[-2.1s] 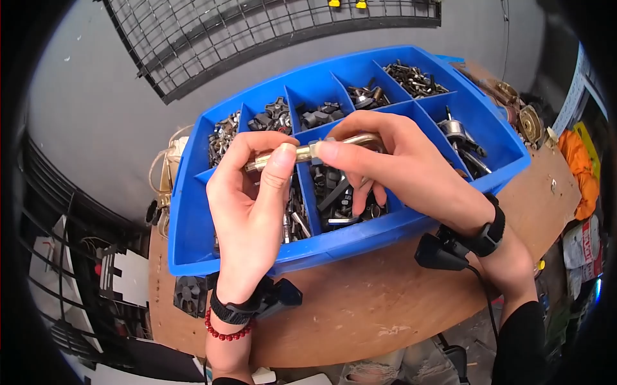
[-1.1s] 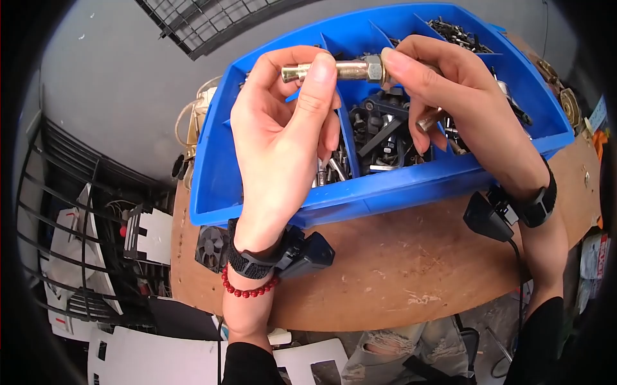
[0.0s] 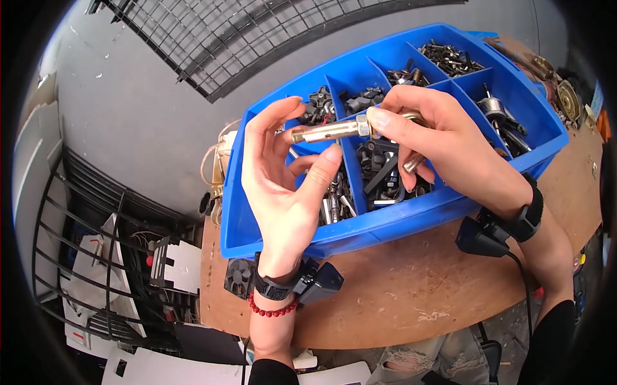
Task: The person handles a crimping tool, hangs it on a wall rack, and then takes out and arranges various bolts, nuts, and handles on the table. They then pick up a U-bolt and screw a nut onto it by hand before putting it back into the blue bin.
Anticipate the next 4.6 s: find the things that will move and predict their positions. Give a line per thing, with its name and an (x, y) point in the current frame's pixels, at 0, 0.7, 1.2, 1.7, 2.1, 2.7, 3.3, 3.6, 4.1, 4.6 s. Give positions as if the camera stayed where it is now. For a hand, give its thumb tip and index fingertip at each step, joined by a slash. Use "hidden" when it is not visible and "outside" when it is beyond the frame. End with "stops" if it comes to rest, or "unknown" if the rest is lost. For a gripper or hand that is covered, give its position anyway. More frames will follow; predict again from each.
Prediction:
brass hook bolt with sleeve and hex nut: (363, 126) (364, 129) (364, 131) (366, 130) (365, 128) (364, 133) (361, 145) (360, 155) (390, 146) (357, 145)
left hand: (342, 149)/(297, 102) (346, 145)/(314, 109) (341, 150)/(316, 115) (344, 148)/(330, 120) (335, 145)/(324, 122) (323, 135)/(316, 123) (360, 151)/(351, 142) (351, 165)/(352, 152) (354, 163)/(350, 178) (336, 139)/(356, 149)
right hand: (373, 115)/(385, 145) (373, 118)/(385, 147) (374, 118)/(383, 145) (375, 118)/(386, 142) (375, 117)/(386, 144) (373, 120)/(385, 146) (369, 138)/(378, 155) (370, 146)/(380, 160) (366, 166)/(377, 164) (364, 158)/(356, 140)

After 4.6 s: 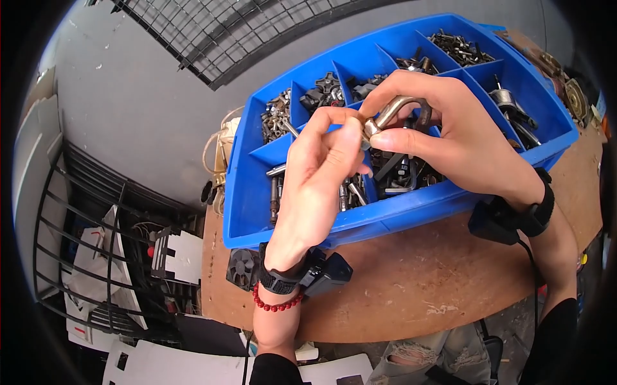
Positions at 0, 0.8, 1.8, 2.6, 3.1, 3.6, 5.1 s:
left hand: (352, 118)/(371, 131) (365, 123)/(381, 139) (358, 119)/(366, 120) (378, 131)/(382, 149) (376, 130)/(384, 156) (376, 127)/(378, 136) (358, 118)/(376, 142)
right hand: (382, 139)/(373, 120) (396, 98)/(385, 82) (393, 88)/(415, 118) (386, 99)/(409, 135) (384, 104)/(400, 136) (383, 99)/(401, 125) (387, 93)/(404, 120)

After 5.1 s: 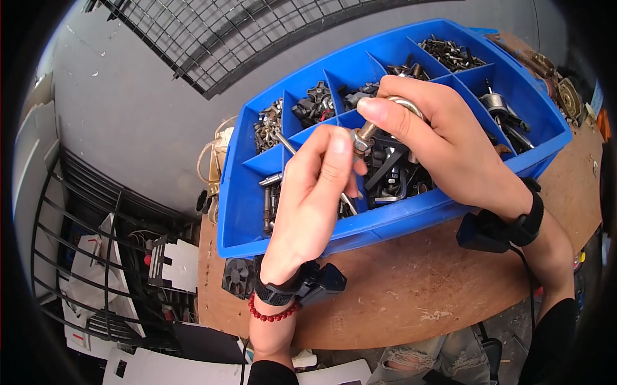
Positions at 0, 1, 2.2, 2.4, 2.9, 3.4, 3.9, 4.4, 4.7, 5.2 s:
brass hook bolt with sleeve and hex nut: (363, 139) (362, 143) (371, 140) (363, 143) (370, 137) (366, 136) (363, 140) (363, 148) (370, 148) (362, 153)
left hand: (343, 131)/(363, 153) (341, 135)/(368, 177) (355, 145)/(365, 168) (363, 153)/(355, 151) (349, 144)/(361, 175) (347, 146)/(357, 167) (360, 148)/(362, 146) (367, 151)/(364, 162) (357, 146)/(362, 170) (371, 153)/(373, 181)
right hand: (370, 106)/(389, 131) (370, 105)/(404, 136) (365, 109)/(398, 148) (370, 98)/(397, 140) (368, 99)/(396, 142) (374, 89)/(398, 133) (370, 98)/(395, 140) (361, 115)/(392, 153) stops

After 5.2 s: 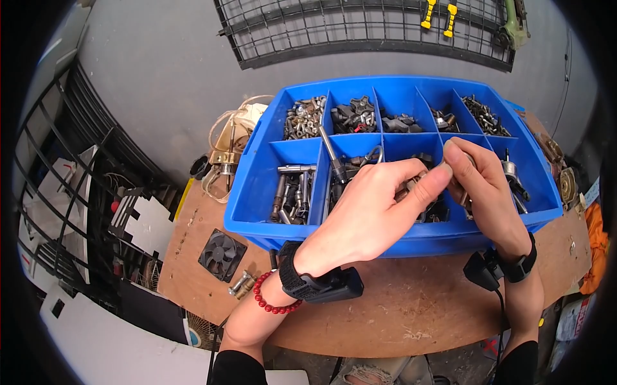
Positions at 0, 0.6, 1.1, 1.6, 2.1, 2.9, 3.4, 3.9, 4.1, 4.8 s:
brass hook bolt with sleeve and hex nut: (431, 173) (441, 167) (437, 168) (446, 178) (413, 140) (419, 165) (419, 170) stops
left hand: (443, 176)/(423, 200) (436, 168)/(424, 188) (423, 157)/(417, 178) (421, 158)/(407, 155) (416, 151)/(404, 156) (426, 169)/(419, 179) (429, 174)/(417, 190) (428, 172)/(420, 182) stops
right hand: (448, 144)/(454, 182) (452, 141)/(454, 178) (454, 137)/(455, 174) (470, 122)/(451, 151) (454, 134)/(432, 141) (432, 168)/(424, 176) (432, 171)/(424, 183) (430, 172)/(423, 187) stops

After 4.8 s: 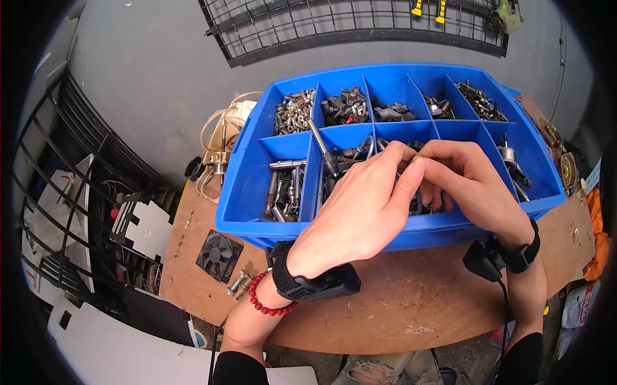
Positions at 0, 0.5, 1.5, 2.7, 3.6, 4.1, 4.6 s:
brass hook bolt with sleeve and hex nut: (411, 161) (411, 161) (409, 164) (407, 167) (403, 176) (397, 171) (392, 178)
left hand: (422, 165)/(417, 174) (422, 166)/(418, 174) (424, 165)/(419, 173) (428, 166)/(418, 177) (438, 173)/(424, 170) (457, 345)/(507, 260) outside/(468, 325)

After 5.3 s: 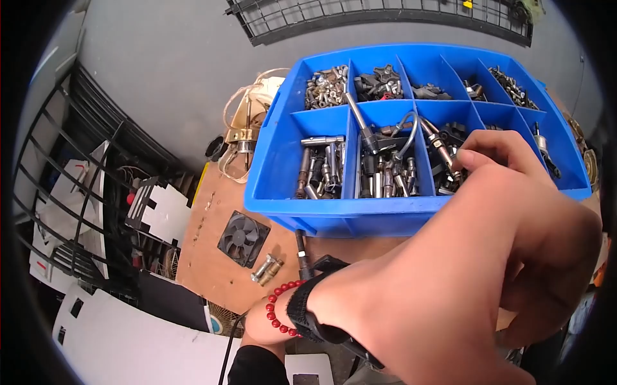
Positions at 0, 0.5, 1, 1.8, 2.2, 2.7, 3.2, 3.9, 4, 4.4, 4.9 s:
brass hook bolt with sleeve and hex nut: (443, 152) (434, 144) (439, 150) hidden hidden hidden hidden hidden hidden hidden hidden
left hand: outside/(525, 340) outside/(514, 377) outside (468, 149)/(439, 160) (466, 148)/(439, 164) (467, 150)/(442, 167) stops
right hand: (466, 154)/(463, 168) (469, 161)/(471, 151) (467, 158)/(468, 163) (476, 167)/(481, 174) (474, 174)/(477, 173) stops

